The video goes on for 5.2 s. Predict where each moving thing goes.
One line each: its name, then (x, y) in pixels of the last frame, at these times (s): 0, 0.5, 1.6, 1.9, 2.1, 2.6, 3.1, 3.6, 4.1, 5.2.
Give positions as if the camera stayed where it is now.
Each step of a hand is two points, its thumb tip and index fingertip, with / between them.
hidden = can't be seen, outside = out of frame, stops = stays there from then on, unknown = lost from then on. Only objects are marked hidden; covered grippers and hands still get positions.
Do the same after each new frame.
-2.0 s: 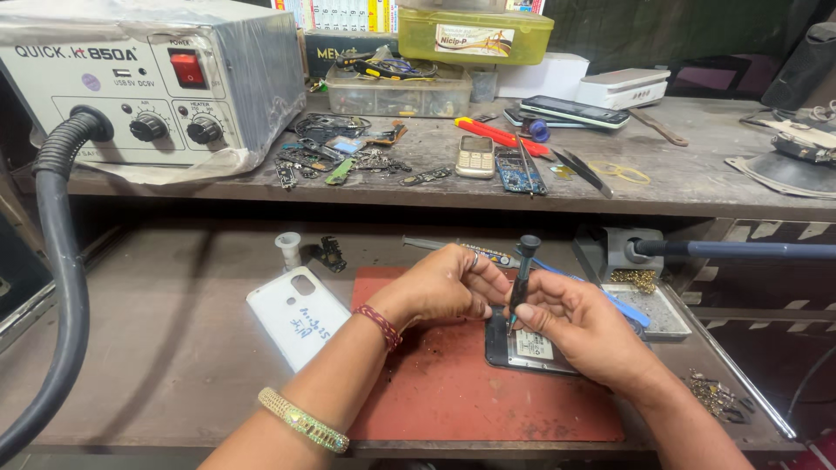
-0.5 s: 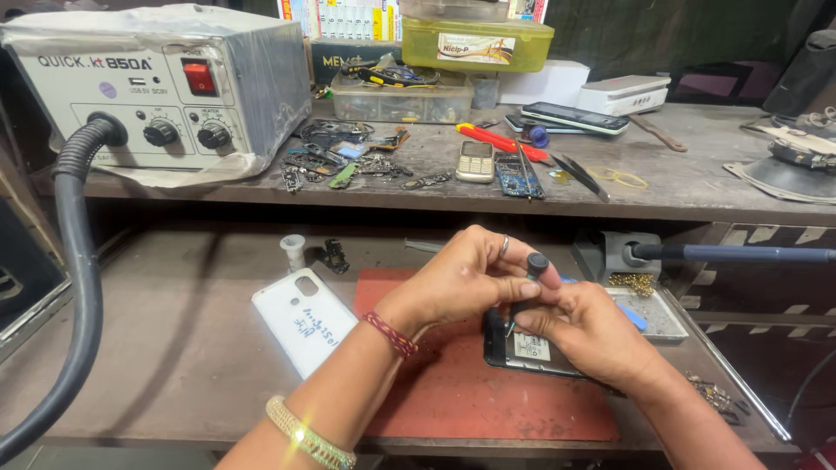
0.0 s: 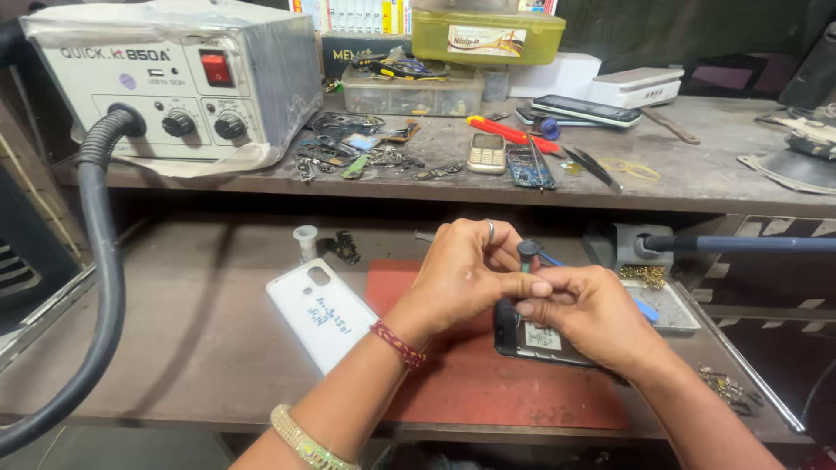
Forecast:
left hand: (546, 286)/(530, 266) (544, 274)/(560, 266) (532, 279)/(524, 261) (546, 289)/(517, 265) (542, 261)/(554, 238) (539, 269)/(541, 250) (546, 275)/(526, 249) (542, 261)/(524, 241) (561, 252)/(570, 248) (546, 259)/(547, 247)
right hand: (521, 309)/(515, 299) (526, 307)/(513, 297) (527, 309)/(516, 299) (520, 308)/(540, 298) (528, 301)/(515, 288) (525, 302)/(513, 297) (514, 301)/(507, 289) (522, 300)/(511, 292) stops

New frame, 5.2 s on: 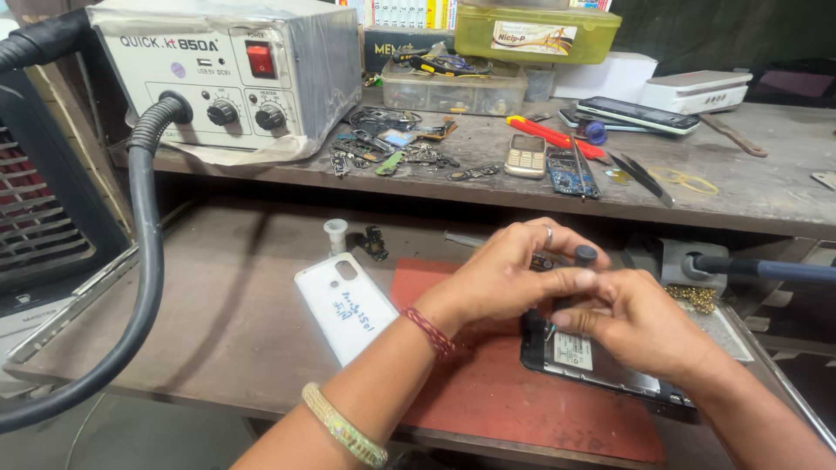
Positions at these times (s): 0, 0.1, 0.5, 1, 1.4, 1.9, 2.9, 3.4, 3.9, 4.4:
black and teal precision screwdriver: (570, 290) (570, 291) (561, 286) (590, 286) (579, 285) (577, 295) (569, 298) (570, 290) (564, 292) (561, 295)
left hand: (594, 278)/(595, 265) (590, 281)/(602, 273) (573, 288)/(566, 274) (608, 307)/(579, 283) (613, 302)/(568, 280) (595, 283)/(617, 275) (599, 269)/(628, 261) (619, 276)/(611, 260) (574, 262)/(591, 254) (589, 278)/(571, 247)
right hand: (560, 322)/(551, 312) (559, 322)/(547, 304) (561, 324)/(548, 308) (568, 321)/(566, 323) (569, 323)/(571, 316) (573, 323)/(558, 312) (554, 320)/(547, 286) (554, 320)/(558, 313) (553, 319)/(542, 310) (550, 316)/(546, 299)

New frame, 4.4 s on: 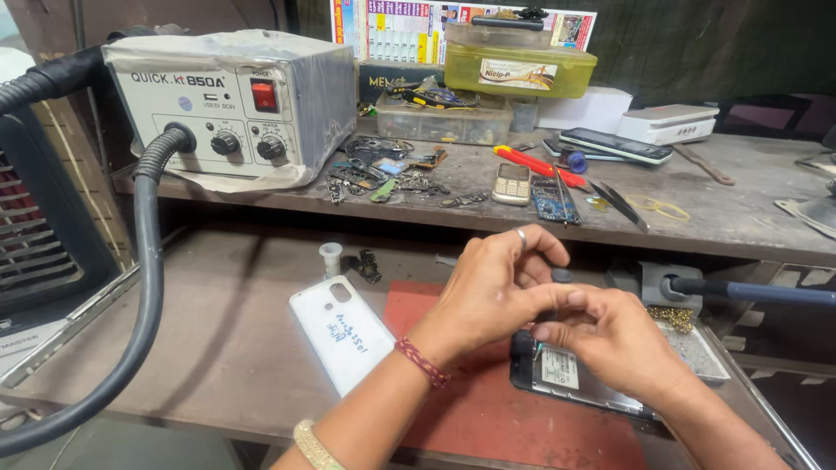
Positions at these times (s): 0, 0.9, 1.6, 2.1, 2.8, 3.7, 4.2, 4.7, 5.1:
black and teal precision screwdriver: (549, 312) (549, 303) (553, 308) (547, 305) (553, 302) (549, 298) (539, 295) (555, 305) (541, 296)
left hand: (572, 296)/(555, 267) (571, 311)/(546, 281) (587, 332)/(531, 309) (562, 299)/(572, 284) (591, 331)/(525, 303) (576, 315)/(532, 294) (553, 302)/(525, 284) (561, 306)/(562, 283) (559, 317)/(523, 298)
right hand: (538, 333)/(535, 316) (543, 340)/(552, 330) (538, 346)/(564, 344) (545, 336)/(543, 312) (537, 337)/(564, 337) (540, 336)/(556, 334) (547, 333)/(527, 310) (548, 337)/(546, 317) (546, 343)/(545, 312)

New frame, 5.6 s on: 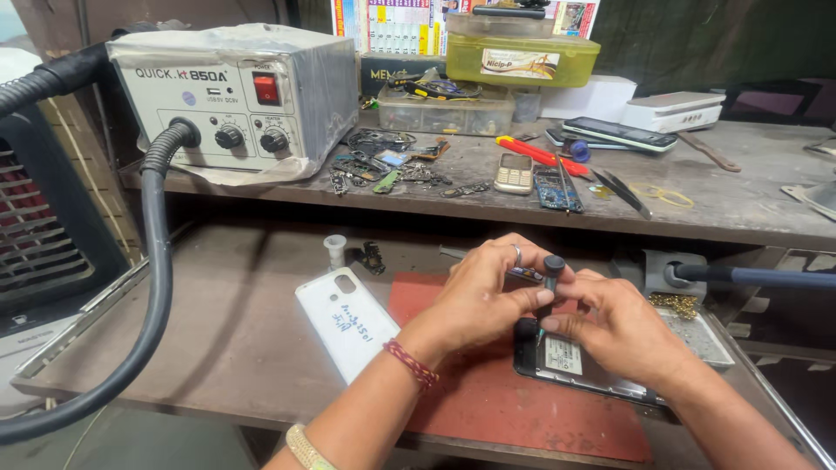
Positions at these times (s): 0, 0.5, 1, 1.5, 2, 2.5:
black and teal precision screwdriver: (547, 294) (548, 288) (566, 283) (566, 288) (561, 292) (558, 308)
left hand: (557, 296)/(563, 275) (552, 299)/(538, 263) (536, 374)/(542, 365) (500, 332)/(507, 324) (484, 313)/(491, 308) (518, 359)/(528, 338)
right hand: (548, 327)/(544, 305) (544, 306)/(526, 294) (562, 298)/(548, 286) (565, 310)/(550, 295) (559, 310)/(544, 298) (557, 330)/(538, 316)

